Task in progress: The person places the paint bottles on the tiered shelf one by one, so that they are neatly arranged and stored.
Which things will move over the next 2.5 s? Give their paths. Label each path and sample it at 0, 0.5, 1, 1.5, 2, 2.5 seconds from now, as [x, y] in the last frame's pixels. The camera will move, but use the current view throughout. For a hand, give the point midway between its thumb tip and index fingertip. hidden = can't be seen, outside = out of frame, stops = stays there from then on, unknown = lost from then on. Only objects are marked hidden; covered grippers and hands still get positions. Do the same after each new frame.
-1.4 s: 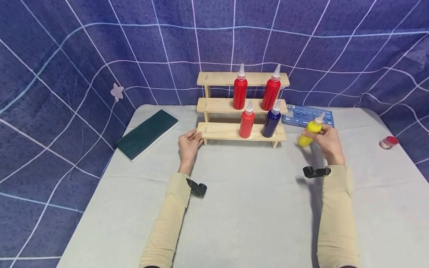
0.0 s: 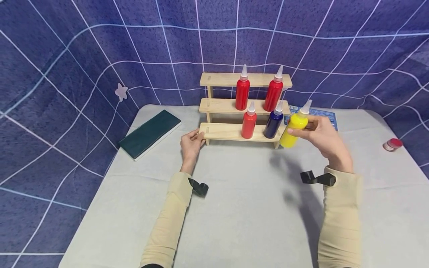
yellow paint bottle: [294, 130] [274, 134] [255, 137] [241, 135] [230, 131] [225, 125]
right hand: [284, 127] [264, 134] [246, 137] [231, 136] [220, 132] [216, 124]

